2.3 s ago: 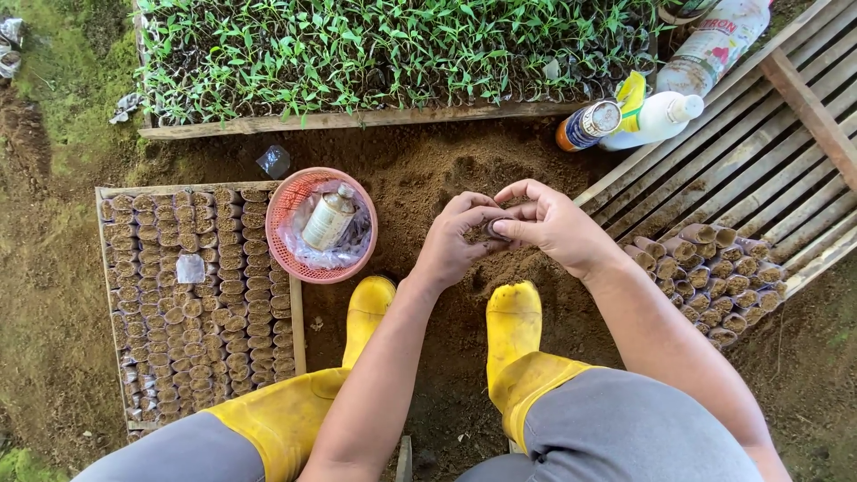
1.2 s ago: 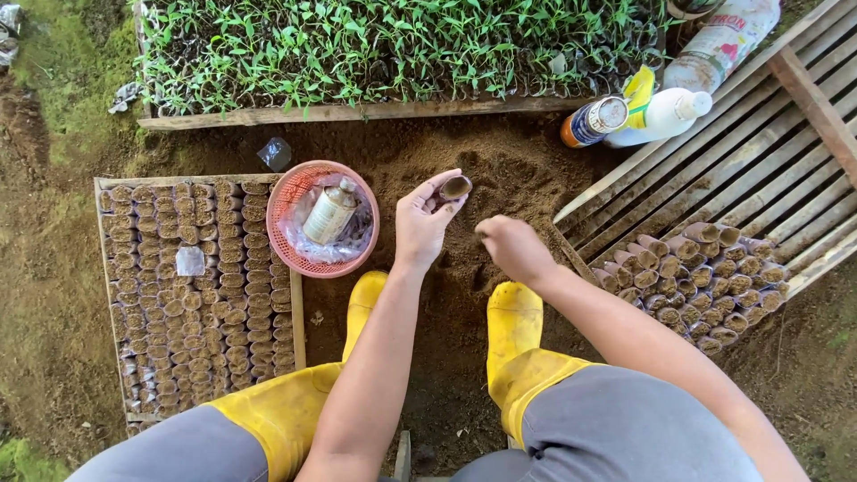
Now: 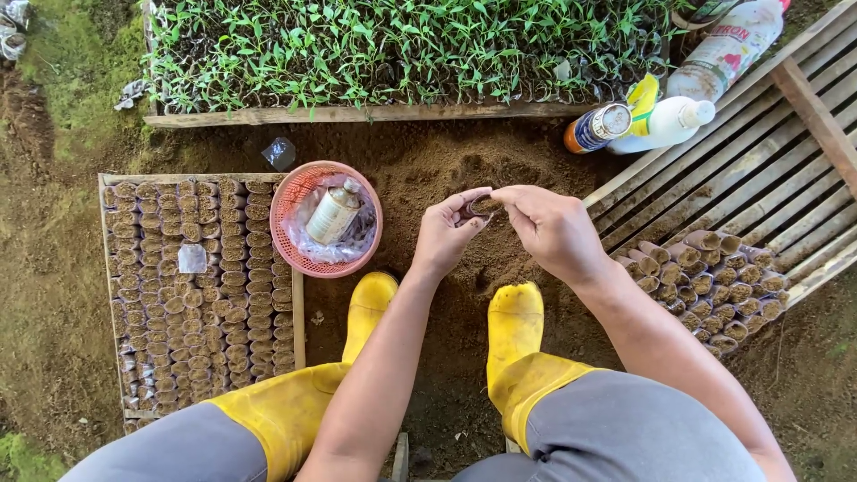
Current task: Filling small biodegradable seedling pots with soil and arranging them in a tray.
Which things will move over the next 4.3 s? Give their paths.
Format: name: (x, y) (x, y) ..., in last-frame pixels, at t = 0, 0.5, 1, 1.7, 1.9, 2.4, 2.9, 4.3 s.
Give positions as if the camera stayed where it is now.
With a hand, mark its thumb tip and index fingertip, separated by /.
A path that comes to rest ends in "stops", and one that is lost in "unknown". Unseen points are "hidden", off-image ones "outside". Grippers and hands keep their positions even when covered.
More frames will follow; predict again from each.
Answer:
left hand: (482, 225)/(484, 190) (491, 227)/(492, 191) (513, 224)/(505, 190) (497, 219)/(488, 185) (486, 206)/(488, 184) (474, 198)/(490, 188) (475, 221)/(501, 193) (507, 224)/(504, 195)
right hand: (511, 199)/(492, 200) (510, 197)/(502, 187) (495, 204)/(494, 191) (476, 264)/(468, 256) (502, 235)/(493, 228) (505, 209)/(485, 200) (496, 195)/(499, 178) (498, 210)/(495, 190)

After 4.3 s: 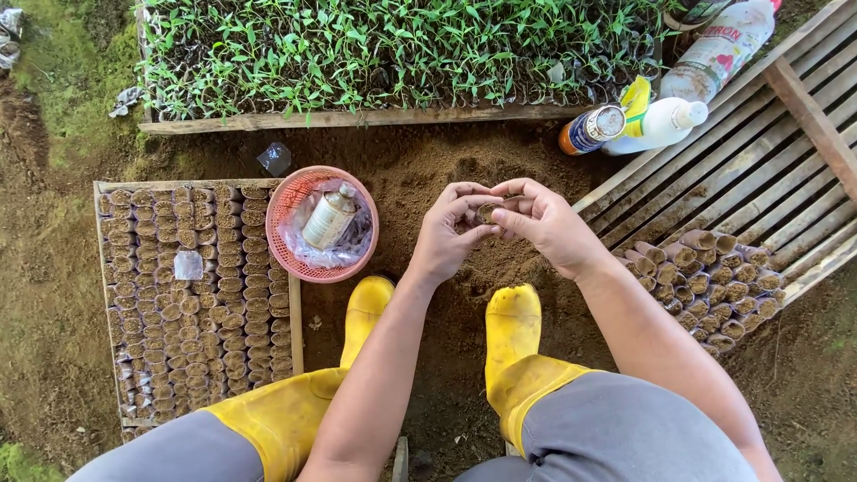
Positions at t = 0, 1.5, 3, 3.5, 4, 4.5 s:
small translucent seedling pot bag: (481, 216) (481, 225) (489, 231) (476, 213) (474, 206) (490, 216)
left hand: (502, 227)/(499, 198) (512, 238)/(510, 210) (520, 241)/(519, 218) (492, 218)/(491, 197) (488, 217)/(485, 185) (495, 232)/(502, 199)
right hand: (493, 213)/(490, 193) (491, 219)/(490, 195) (497, 230)/(499, 200) (488, 254)/(484, 232) (518, 224)/(506, 220) (506, 198)/(506, 179)

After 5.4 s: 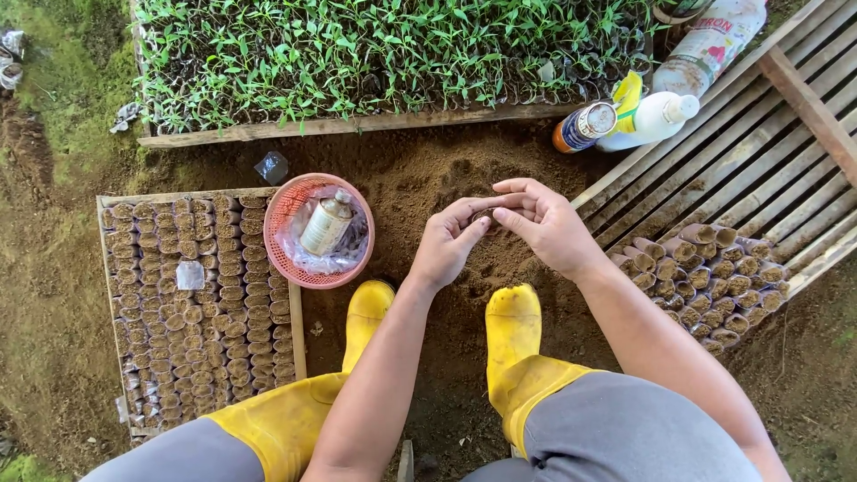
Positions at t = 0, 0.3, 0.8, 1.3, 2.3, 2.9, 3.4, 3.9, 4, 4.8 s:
small translucent seedling pot bag: (487, 216) (489, 215) (511, 219) (586, 225) (660, 236) (671, 239) (673, 242) (668, 241) (668, 241) hidden
left hand: (489, 220)/(504, 200) (488, 218)/(502, 199) (520, 228)/(523, 201) (606, 239)/(607, 209) (668, 213)/(669, 211) (679, 215)/(673, 221) (680, 217)/(678, 223) (659, 226)/(650, 221) (646, 231)/(643, 224) (338, 203)/(343, 199)
right hand: (496, 211)/(493, 185) (501, 216)/(498, 184) (526, 214)/(526, 183) (615, 220)/(614, 209) (672, 239)/(671, 238) (684, 245)/(682, 235) (694, 255)/(666, 236) (693, 250)/(676, 222) (689, 247)/(674, 222) (390, 236)/(376, 219)

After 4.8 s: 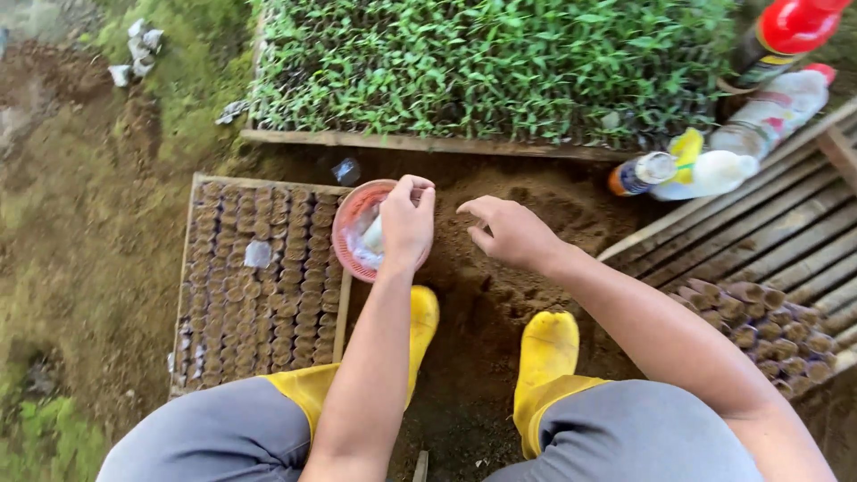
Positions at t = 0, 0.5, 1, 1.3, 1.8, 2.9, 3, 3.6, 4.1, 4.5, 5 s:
small translucent seedling pot bag: hidden hidden hidden (469, 192) (577, 209) (607, 211) (608, 208) (595, 204) (554, 195) (565, 187) (563, 180)
left hand: (430, 191)/(434, 188) (377, 219)/(371, 215) (372, 211)/(370, 214) (455, 187)/(455, 188) (562, 203)/(561, 208) (613, 214)/(614, 205) (613, 218)/(613, 204) (599, 201)/(601, 208) (558, 199)/(561, 199) (568, 209)/(571, 187) (537, 220)/(567, 180)
right hand: (472, 230)/(461, 212) (448, 238)/(437, 229) (474, 224)/(464, 213) (514, 216)/(507, 193) (572, 220)/(572, 212) (602, 218)/(605, 223) (606, 215)/(604, 220) (606, 211)/(602, 208) (545, 238)/(557, 206) (532, 266)/(545, 234) (566, 238)/(568, 211)

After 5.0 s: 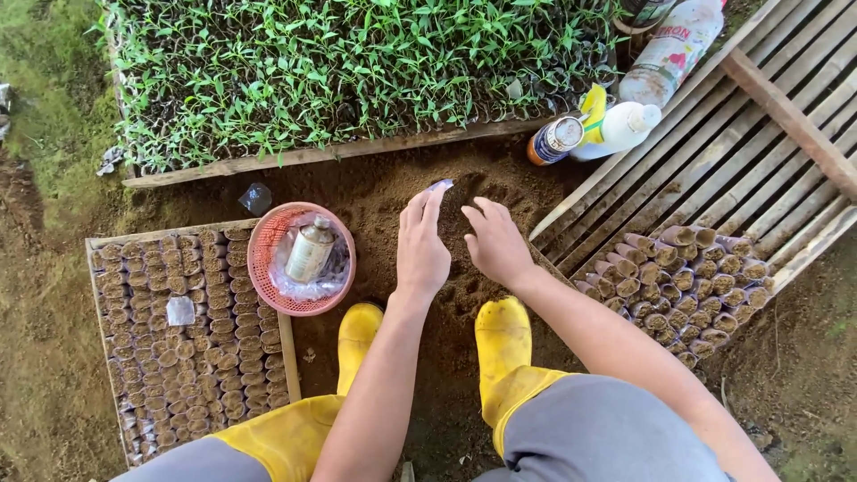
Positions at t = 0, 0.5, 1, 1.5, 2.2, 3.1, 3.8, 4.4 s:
small translucent seedling pot bag: (441, 186) (440, 206) (440, 204) (428, 202) (407, 197) (414, 209) (450, 224) (446, 221)
left hand: (428, 232)/(443, 185) (436, 247)/(452, 214) (434, 243)/(451, 210) (429, 235)/(437, 208) (413, 231)/(416, 202) (420, 241)/(420, 209) (452, 262)/(457, 234) (455, 262)/(454, 226)
right hand: (470, 235)/(464, 208) (466, 242)/(457, 235) (464, 214)/(459, 214) (466, 219)/(462, 224) (452, 241)/(450, 239) (432, 258)/(434, 225) (474, 229)/(445, 212) (480, 259)/(470, 255)

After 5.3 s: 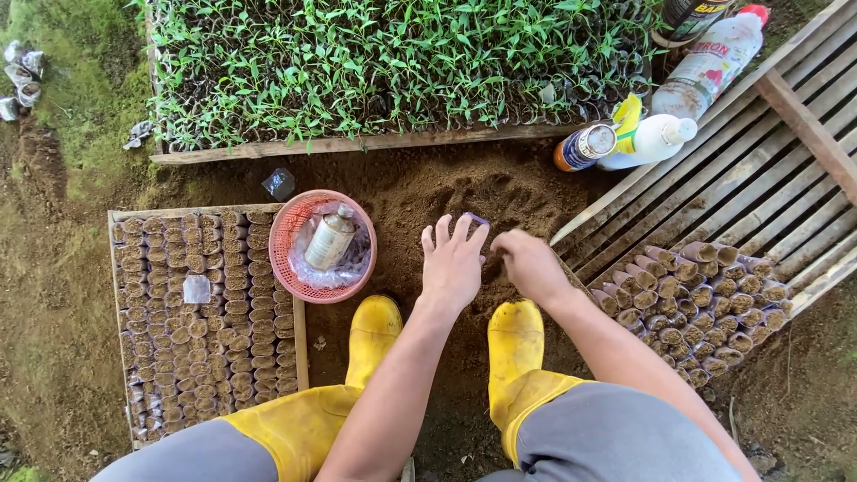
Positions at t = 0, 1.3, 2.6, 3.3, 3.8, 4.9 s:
small translucent seedling pot bag: (475, 222) (486, 235) (477, 243) (462, 237) (458, 240) (465, 242)
left hand: (479, 261)/(484, 230) (445, 210)/(465, 207) (451, 206)/(492, 221) (421, 204)/(472, 214) (415, 208)/(467, 217) (424, 213)/(472, 223)
right hand: (508, 258)/(494, 248) (503, 235)/(479, 218) (478, 246)/(490, 239) (464, 281)/(472, 278) (496, 242)/(487, 227) (484, 233)/(487, 237)

